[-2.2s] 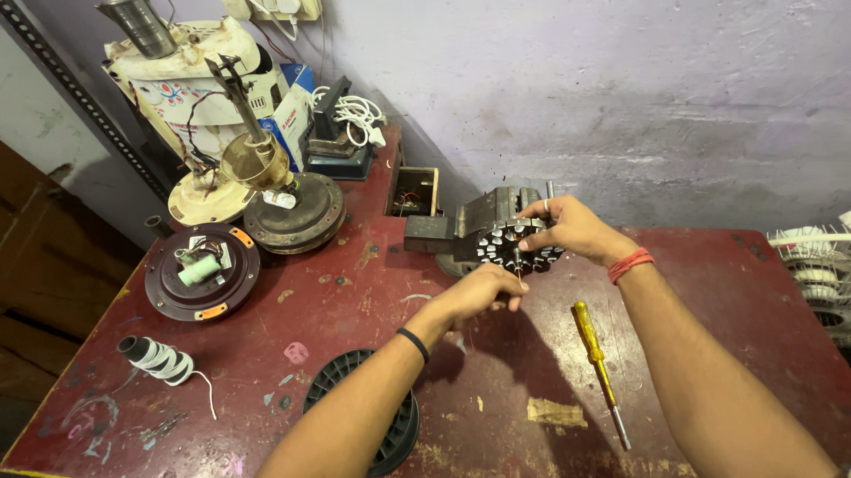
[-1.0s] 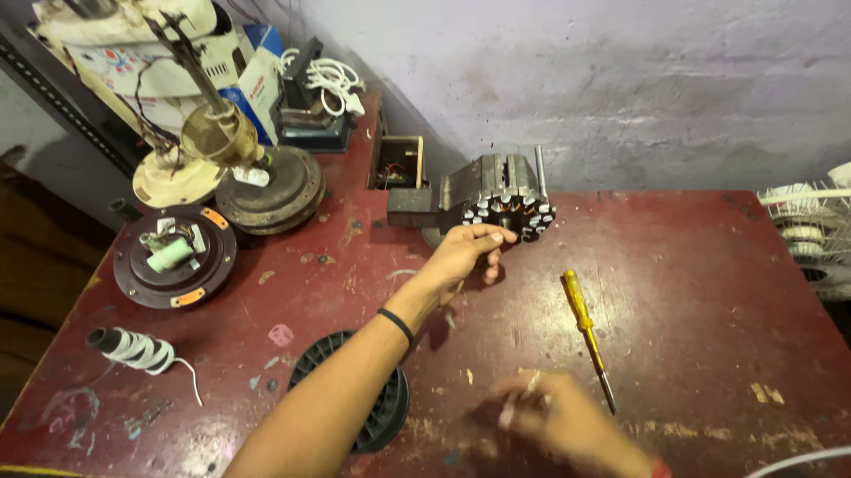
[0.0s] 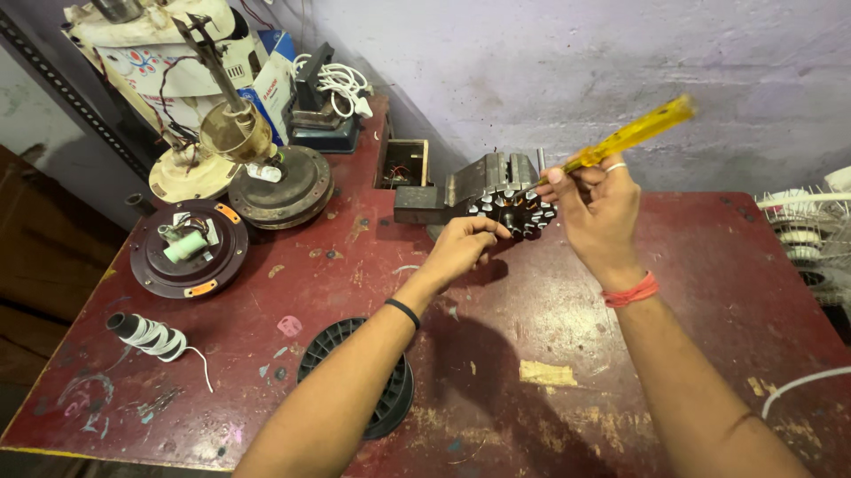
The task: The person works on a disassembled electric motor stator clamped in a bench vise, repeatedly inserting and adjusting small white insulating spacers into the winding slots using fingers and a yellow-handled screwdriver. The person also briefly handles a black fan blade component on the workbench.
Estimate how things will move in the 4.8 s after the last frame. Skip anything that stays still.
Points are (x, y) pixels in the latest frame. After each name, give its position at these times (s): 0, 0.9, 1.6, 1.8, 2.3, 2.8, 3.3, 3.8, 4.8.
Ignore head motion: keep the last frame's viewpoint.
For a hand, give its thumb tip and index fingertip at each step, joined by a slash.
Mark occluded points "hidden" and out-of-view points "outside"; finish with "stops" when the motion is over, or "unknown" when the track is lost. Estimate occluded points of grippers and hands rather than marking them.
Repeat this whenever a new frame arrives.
yellow-handled screwdriver: (608, 147) (603, 203) (593, 244) (583, 253) (546, 270) (569, 260) (550, 274) (577, 261) (577, 344)
left hand: (492, 238)/(508, 237) (495, 235)/(509, 235) (497, 242)/(511, 238) (497, 243)/(511, 240) (498, 243)/(512, 239) (495, 243)/(510, 239) (496, 242)/(510, 239) (496, 239)/(513, 235) (522, 266)/(538, 262)
right hand: (555, 168)/(567, 163) (552, 200)/(560, 196) (556, 221)/(571, 217) (548, 227)/(562, 228) (525, 235)/(533, 236) (540, 233)/(547, 234) (525, 240)/(534, 242) (542, 230)/(551, 234) (575, 300)/(590, 281)

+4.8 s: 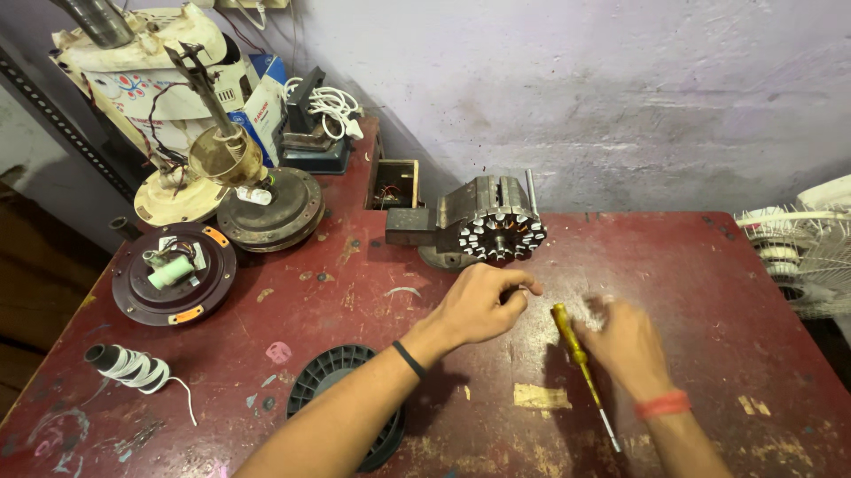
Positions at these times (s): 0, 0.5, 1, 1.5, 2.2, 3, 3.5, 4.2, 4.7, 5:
left hand: (519, 295)/(534, 290) (513, 273)/(517, 274) (488, 217)/(491, 234) (493, 221)/(495, 237) (501, 249)/(504, 255) (495, 261)/(506, 271) (502, 275)/(514, 290) (482, 269)/(495, 279) (505, 282)/(520, 281) (513, 305)/(531, 302)
right hand: (572, 326)/(586, 306) (512, 248)/(507, 232) (509, 229)/(518, 212) (505, 228)/(501, 198) (505, 235)/(495, 210) (507, 239)/(504, 210) (511, 236)/(511, 208) (516, 277)/(506, 268) (532, 279)/(524, 260) (514, 251)/(507, 237)

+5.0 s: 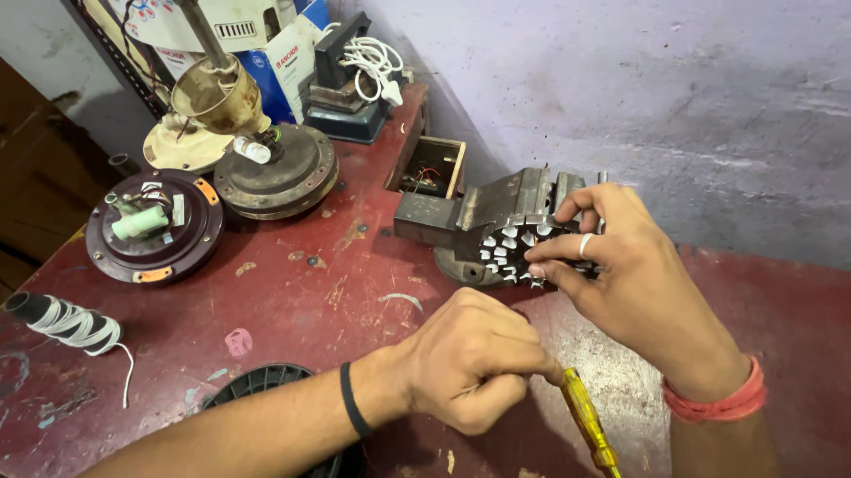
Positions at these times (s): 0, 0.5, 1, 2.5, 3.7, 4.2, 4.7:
left hand: (516, 371)/(549, 373) (514, 248)/(512, 284) (519, 253)/(517, 289) (523, 283)/(504, 322) (535, 353)/(507, 362) (542, 315)/(513, 341) (514, 251)/(503, 298)
right hand: (544, 279)/(536, 255) (559, 246)/(570, 223) (553, 236)/(552, 199) (538, 256)/(542, 225) (559, 259)/(556, 209) (555, 262)/(554, 257) (546, 256)/(545, 224)

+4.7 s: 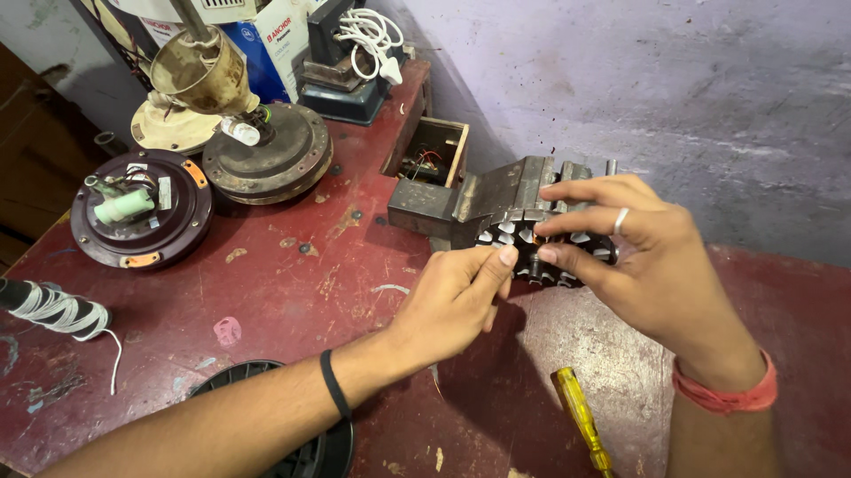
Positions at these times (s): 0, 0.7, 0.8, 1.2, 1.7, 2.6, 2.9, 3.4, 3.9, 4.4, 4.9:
left hand: (511, 250)/(498, 299) (512, 254)/(505, 296) (512, 254)/(504, 299) (499, 243)/(487, 293) (509, 258)/(487, 302) (504, 266)/(479, 305) (511, 278)/(482, 309) (529, 327)/(487, 347) (537, 381)/(492, 391) (528, 294)/(522, 314) (517, 266)/(522, 276)
right hand: (546, 256)/(545, 222) (536, 240)/(542, 206) (531, 241)/(539, 211) (530, 246)/(544, 213) (540, 248)/(543, 215) (540, 250)/(544, 216) (542, 249)/(545, 218) (548, 254)/(550, 223) (547, 253)/(549, 206) (541, 241)/(559, 205) (594, 401)/(617, 385)

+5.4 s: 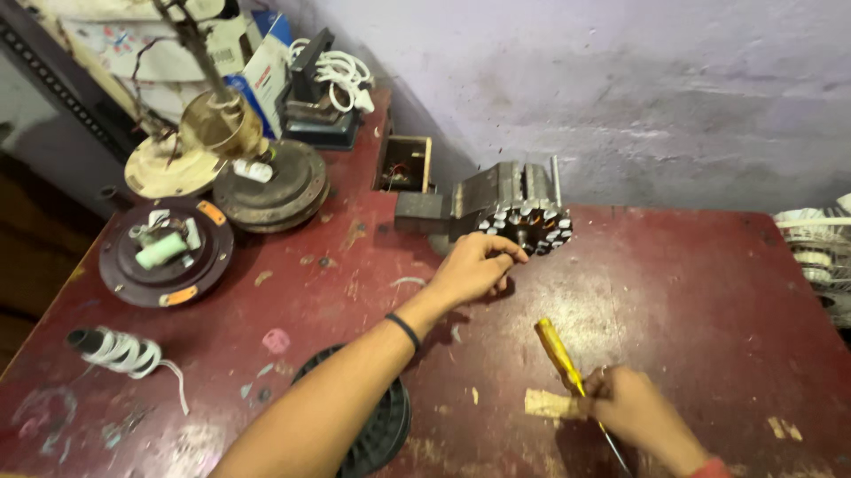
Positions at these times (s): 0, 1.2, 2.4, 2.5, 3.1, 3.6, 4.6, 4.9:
yellow-handled screwdriver: (580, 389) (618, 228) (549, 146) (553, 156) (545, 147) (650, 261) (584, 330) (584, 330)
left hand: (507, 260)/(524, 261) (525, 264)/(517, 262) (507, 276)/(520, 271) (503, 275)/(517, 270) (518, 269)/(513, 274) (510, 261)/(510, 256) (502, 333)/(496, 300) (498, 336)/(492, 299)
right hand: (583, 406)/(591, 400) (574, 223)/(578, 217) (521, 175)/(550, 193) (526, 177)/(544, 192) (520, 170)/(545, 185) (627, 268)/(638, 286) (559, 186)/(560, 190) (555, 194)/(546, 202)

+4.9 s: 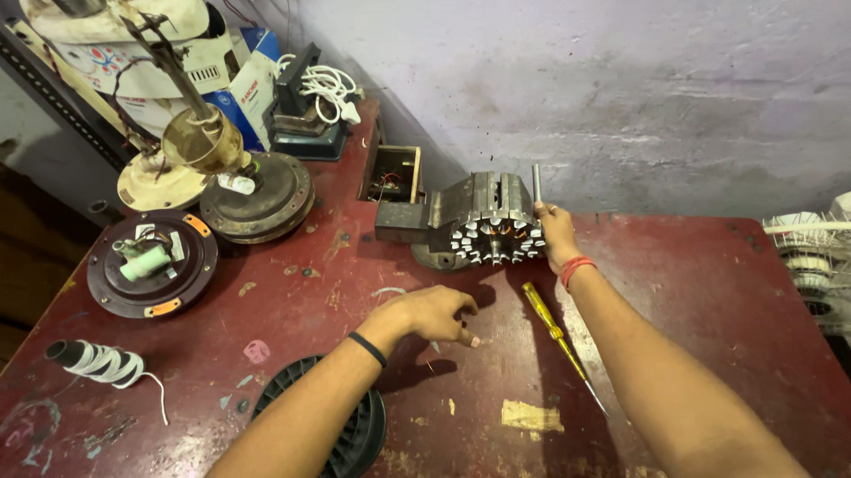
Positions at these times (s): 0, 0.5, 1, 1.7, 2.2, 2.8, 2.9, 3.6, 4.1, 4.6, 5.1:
steel vise handle rod: (537, 190) (537, 191) (540, 189) (538, 191) (536, 195) (535, 193) (538, 192) (536, 170) (531, 184) (550, 209) (544, 210)
left hand: (474, 345)/(471, 308) (480, 347)/(478, 305) (497, 276)/(485, 272) (450, 220)/(445, 218) (447, 200)/(443, 198) (456, 208)/(452, 199) (457, 209)/(453, 198) (460, 208)/(451, 202) (456, 206)/(434, 183) (452, 203)/(428, 196) (439, 191)/(434, 205)
right hand: (539, 203)/(532, 210) (536, 200)/(527, 202) (540, 199)/(531, 201) (540, 205)/(538, 213) (543, 207)/(541, 216) (543, 208)/(543, 206) (545, 206)/(542, 204) (525, 167)/(544, 172) (509, 162)/(513, 193) (523, 173)/(523, 183) (519, 176)/(520, 189)

